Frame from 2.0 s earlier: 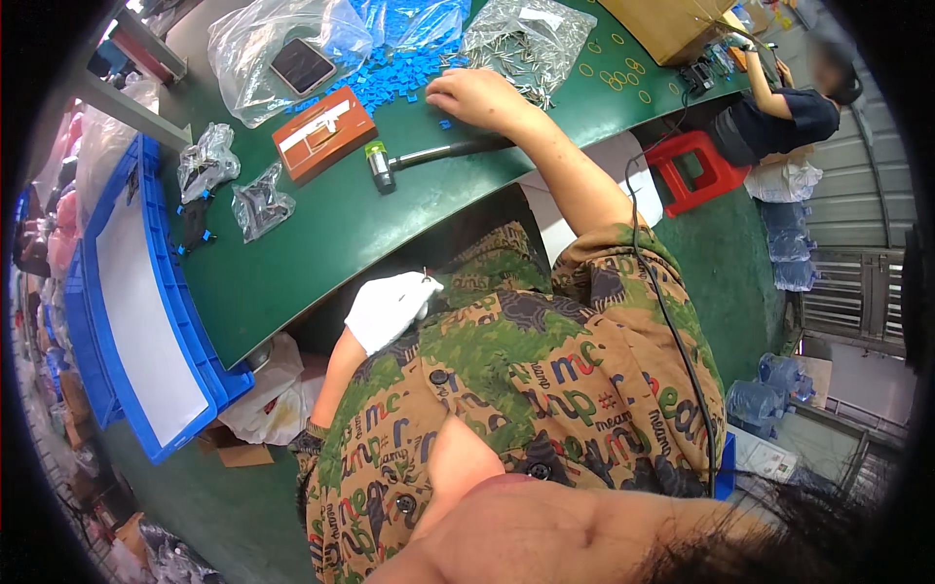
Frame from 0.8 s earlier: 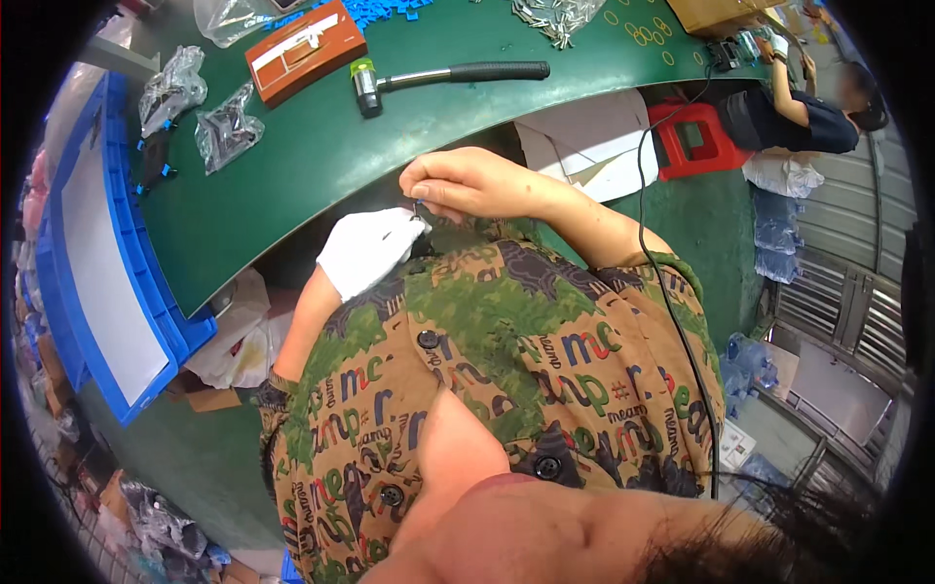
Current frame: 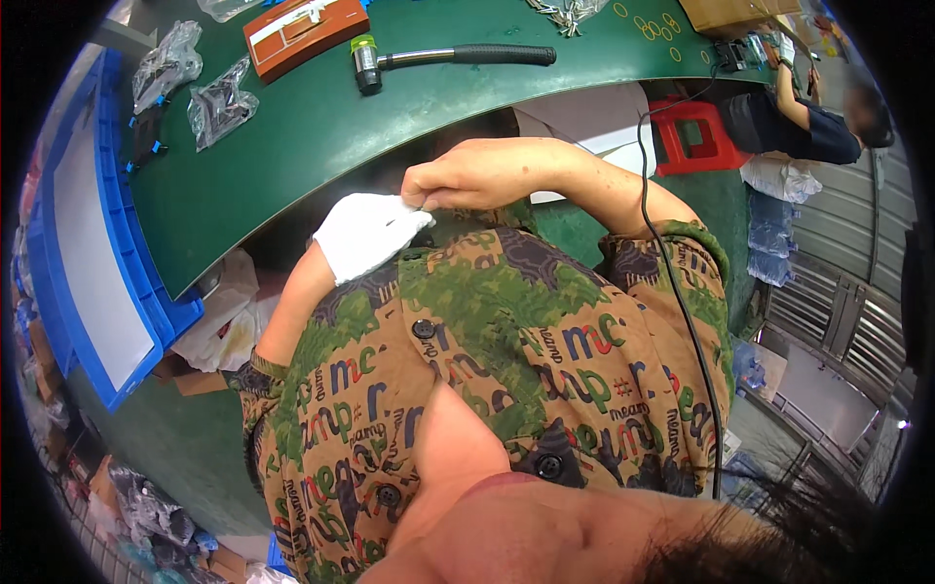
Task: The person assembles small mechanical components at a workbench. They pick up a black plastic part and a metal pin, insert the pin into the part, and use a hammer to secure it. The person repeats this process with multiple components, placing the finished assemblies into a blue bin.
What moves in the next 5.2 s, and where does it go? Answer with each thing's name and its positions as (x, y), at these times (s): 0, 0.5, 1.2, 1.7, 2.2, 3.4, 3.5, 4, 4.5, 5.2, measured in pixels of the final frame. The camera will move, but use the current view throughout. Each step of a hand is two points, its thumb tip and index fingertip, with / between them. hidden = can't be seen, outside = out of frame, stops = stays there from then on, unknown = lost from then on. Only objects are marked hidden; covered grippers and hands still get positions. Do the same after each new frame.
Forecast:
black plastic chassis part: (421, 238) (426, 242) (430, 242) (425, 241) (426, 230) (400, 228) (398, 225) (400, 234) stops
small blue plastic cap: hidden hidden hidden hidden hidden (428, 88) (428, 88) (428, 88) (423, 91) (395, 202)
left hand: (423, 222)/(413, 228) (427, 230)/(416, 230) (427, 232)/(418, 231) (426, 225)/(415, 232) (426, 211)/(415, 217) (390, 203)/(401, 211) (388, 202)/(398, 210) (393, 212)/(398, 223) stops
right hand: (432, 210)/(417, 204) (433, 214)/(424, 209) (435, 217)/(430, 213) (434, 217)/(428, 210) (439, 198)/(426, 193) (406, 191)/(392, 179) (403, 190)/(391, 178) (425, 163)/(424, 150) (422, 98)/(438, 86) (409, 205)/(408, 201)

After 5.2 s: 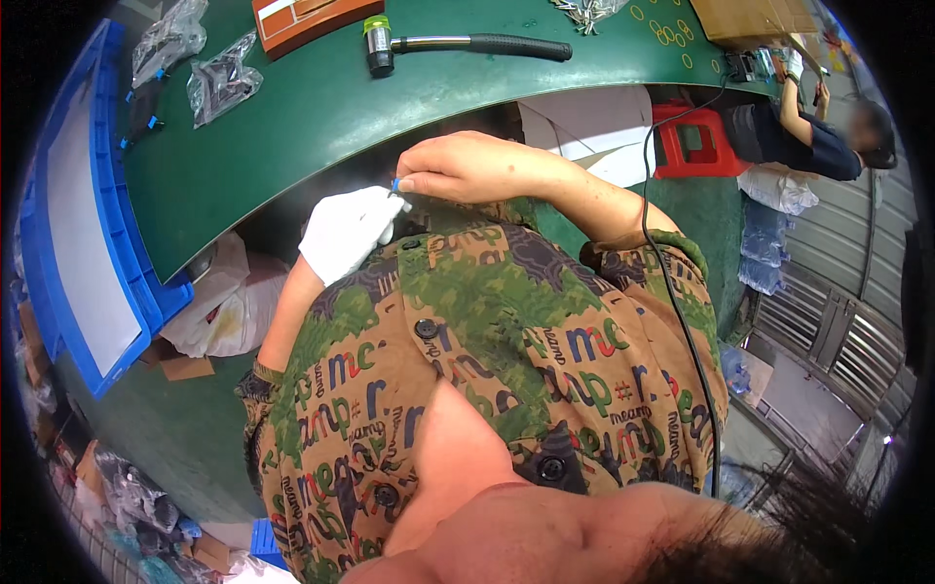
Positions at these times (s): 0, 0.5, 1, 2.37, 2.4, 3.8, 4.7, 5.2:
black plastic chassis part: (400, 225) (405, 223) (409, 226) (387, 186) (385, 182) (399, 206) (400, 221) (399, 220)
small blue plastic cap: (394, 185) (396, 182) (400, 194) (372, 221) (367, 217) hidden hidden hidden
left hand: (392, 203)/(395, 215) (395, 204)/(393, 219) (402, 211)/(397, 224) (385, 164)/(400, 150) (383, 163)/(399, 148) (386, 186)/(401, 188) (388, 190)/(402, 203) (388, 188)/(403, 198)
right hand: (408, 189)/(407, 185) (407, 189)/(408, 185) (408, 204)/(416, 199) (569, 8)/(572, 5) (569, 6)/(571, 2) (406, 170)/(386, 158) (404, 178)/(396, 165) outside

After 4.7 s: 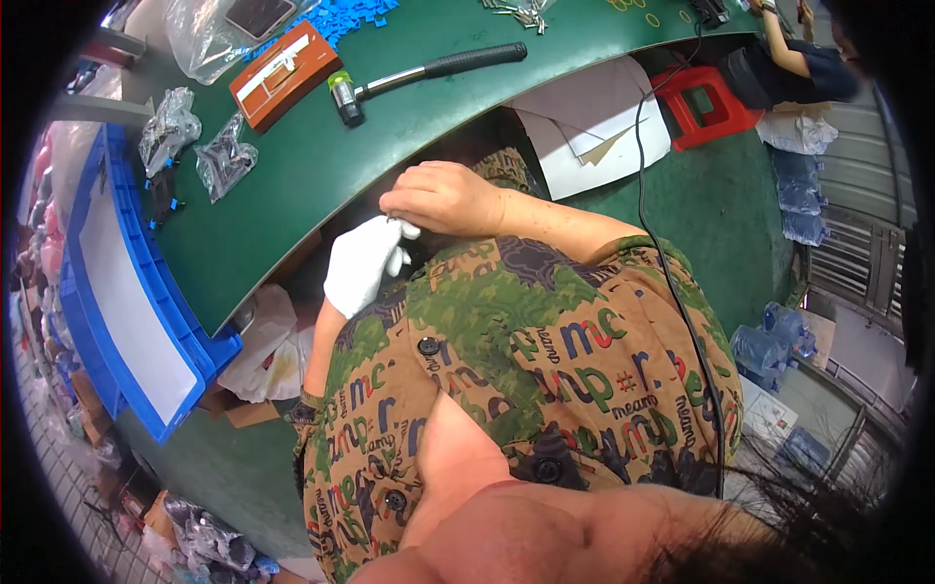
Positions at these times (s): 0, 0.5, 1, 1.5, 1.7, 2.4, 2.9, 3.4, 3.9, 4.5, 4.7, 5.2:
black plastic chassis part: (411, 251) (409, 250) (413, 249) (413, 248) (413, 246) (415, 249) (416, 249) (419, 253) (422, 256) (400, 261) (357, 262) (382, 220)
small blue plastic cap: hidden hidden (361, 98) (382, 129) (384, 139) (392, 177) (398, 204) (400, 212) hidden hidden hidden hidden
left hand: (392, 226)/(410, 234) (391, 224)/(409, 230) (398, 224)/(414, 232) (397, 221)/(413, 232) (398, 220)/(413, 231) (399, 219)/(415, 231) (403, 222)/(418, 233) (408, 229)/(421, 239) (413, 232)/(423, 242) (393, 220)/(415, 233) (341, 237)/(367, 222) (376, 237)/(377, 204)
right hand: (403, 211)/(390, 203) (387, 23)/(399, 16) (374, 91)/(367, 81) (394, 143)/(385, 120) (403, 167)/(386, 126) (401, 218)/(399, 210) (406, 207)/(411, 205) (408, 222)/(427, 214) (412, 226)/(429, 214) (407, 233)/(439, 236) (417, 169)/(431, 176) (521, 11)/(521, 4)

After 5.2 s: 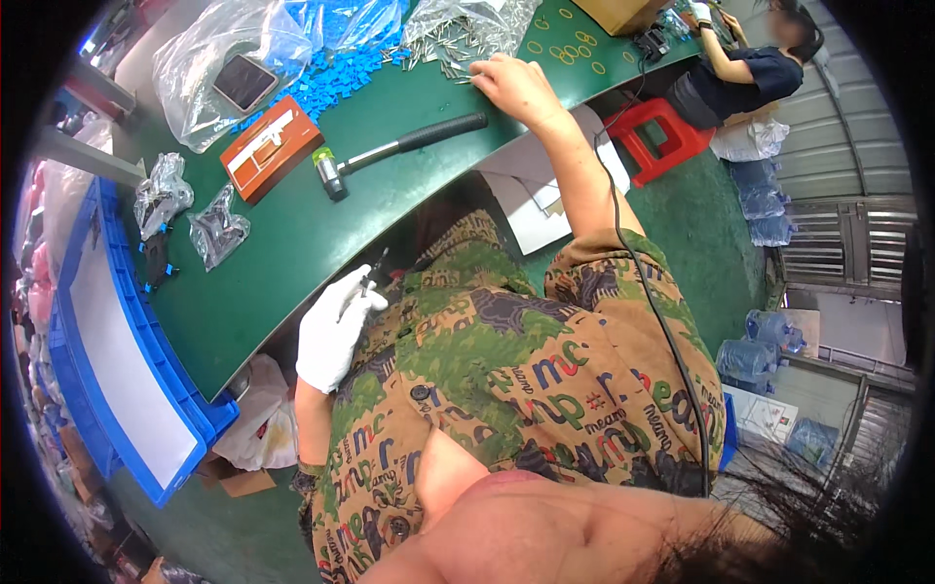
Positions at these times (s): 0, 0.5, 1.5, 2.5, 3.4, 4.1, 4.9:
black plastic chassis part: (367, 286) (388, 301) (376, 283) (380, 281) (378, 287) stops
small blue plastic cap: hidden (409, 332) (395, 304) (405, 289) (411, 298) stops
metal pin: hidden hidden (381, 197) (354, 258) hidden hidden hidden
left hand: (362, 302)/(361, 271) (378, 309)/(378, 266) (370, 272)/(373, 253) (368, 261)/(377, 251) (356, 263)/(367, 247) (361, 269)/(373, 253) (367, 269)/(377, 254)
right hand: (476, 79)/(475, 72) (468, 85)/(469, 81) (398, 198)/(390, 190) (366, 245)/(357, 239) (496, 85)/(496, 80) (495, 98)/(497, 85) (476, 105)/(462, 97)

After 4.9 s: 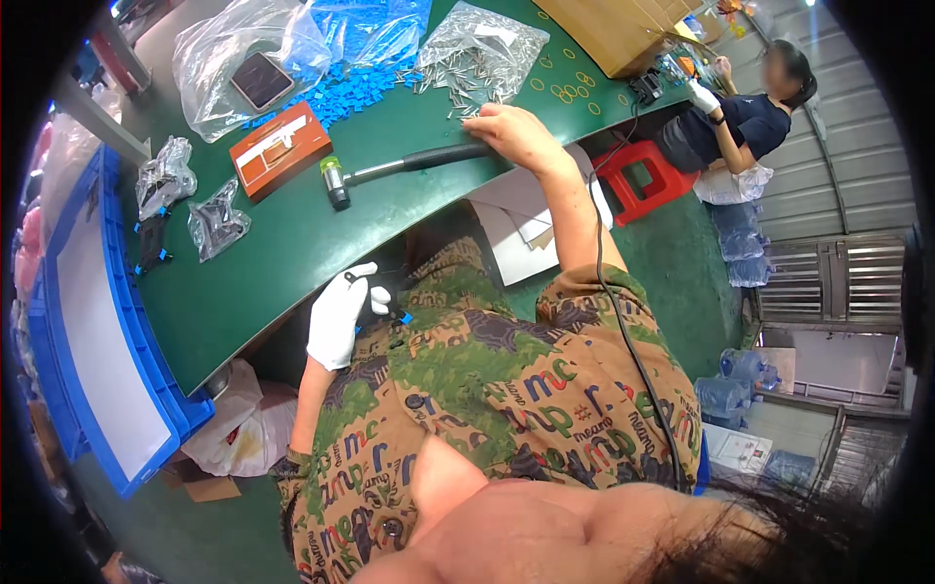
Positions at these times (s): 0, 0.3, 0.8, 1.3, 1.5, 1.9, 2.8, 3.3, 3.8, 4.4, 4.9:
black plastic chassis part: (374, 304) (372, 303) (369, 303) (376, 300) (375, 300) (374, 297) (377, 327) (381, 328) stops
small blue plastic cap: (406, 318) (406, 317) (394, 318) (387, 319) (384, 319) hidden hidden hidden hidden hidden hidden
metal pin: (465, 124) (465, 124) (439, 160) (363, 274) (358, 277) (353, 277) (364, 299) (366, 303) (368, 305) (371, 296) (369, 296)
left hand: (360, 282)/(371, 268) (360, 281)/(372, 269) (363, 280)/(374, 268) (368, 280)/(378, 285) (367, 281)/(374, 285) (360, 288)/(365, 292) (369, 311)/(381, 313) (372, 312)/(384, 313) (373, 312)/(387, 315) stops
right hand: (480, 135)/(468, 126) (476, 132)/(469, 128) (454, 168)/(446, 166) (385, 281)/(373, 281) (378, 284)/(368, 282) (375, 274)/(357, 266) (376, 294)/(361, 289) (376, 294)/(365, 289) (375, 298)/(365, 293) (379, 102)/(377, 98) (371, 117)/(372, 112)

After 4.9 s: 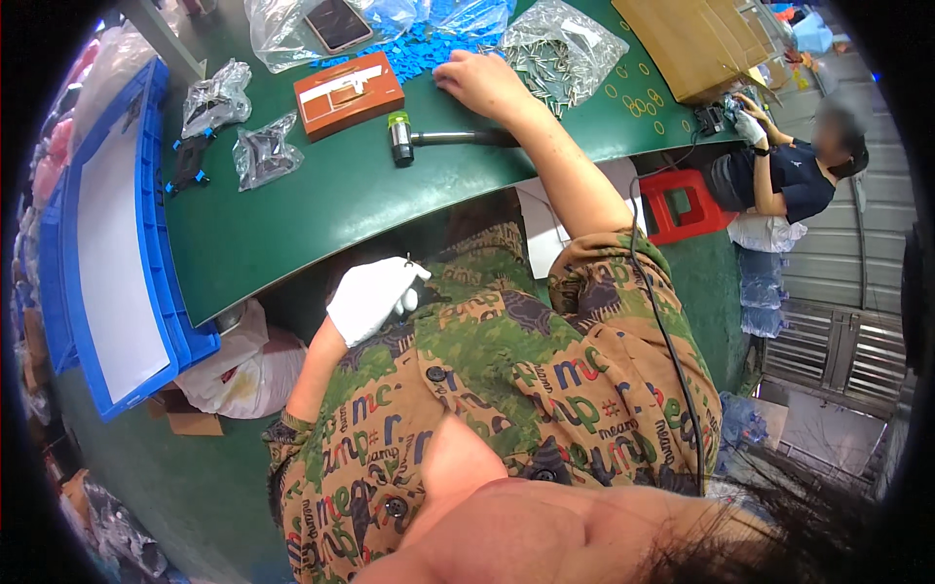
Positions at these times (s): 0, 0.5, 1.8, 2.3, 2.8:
black plastic chassis part: (416, 292) (418, 291) (427, 295) (431, 304) (431, 303)
small blue plastic cap: (437, 79) (454, 95) (418, 264) (423, 275) (421, 273)
left hand: (413, 272)/(423, 282) (414, 272)/(424, 281) (419, 280)/(422, 292) (425, 288)/(425, 302) (423, 283)/(428, 299)
right hand: (441, 84)/(442, 79) (463, 90)/(464, 85) (428, 271)/(434, 264) (434, 282)/(444, 274) (427, 280)/(445, 277)

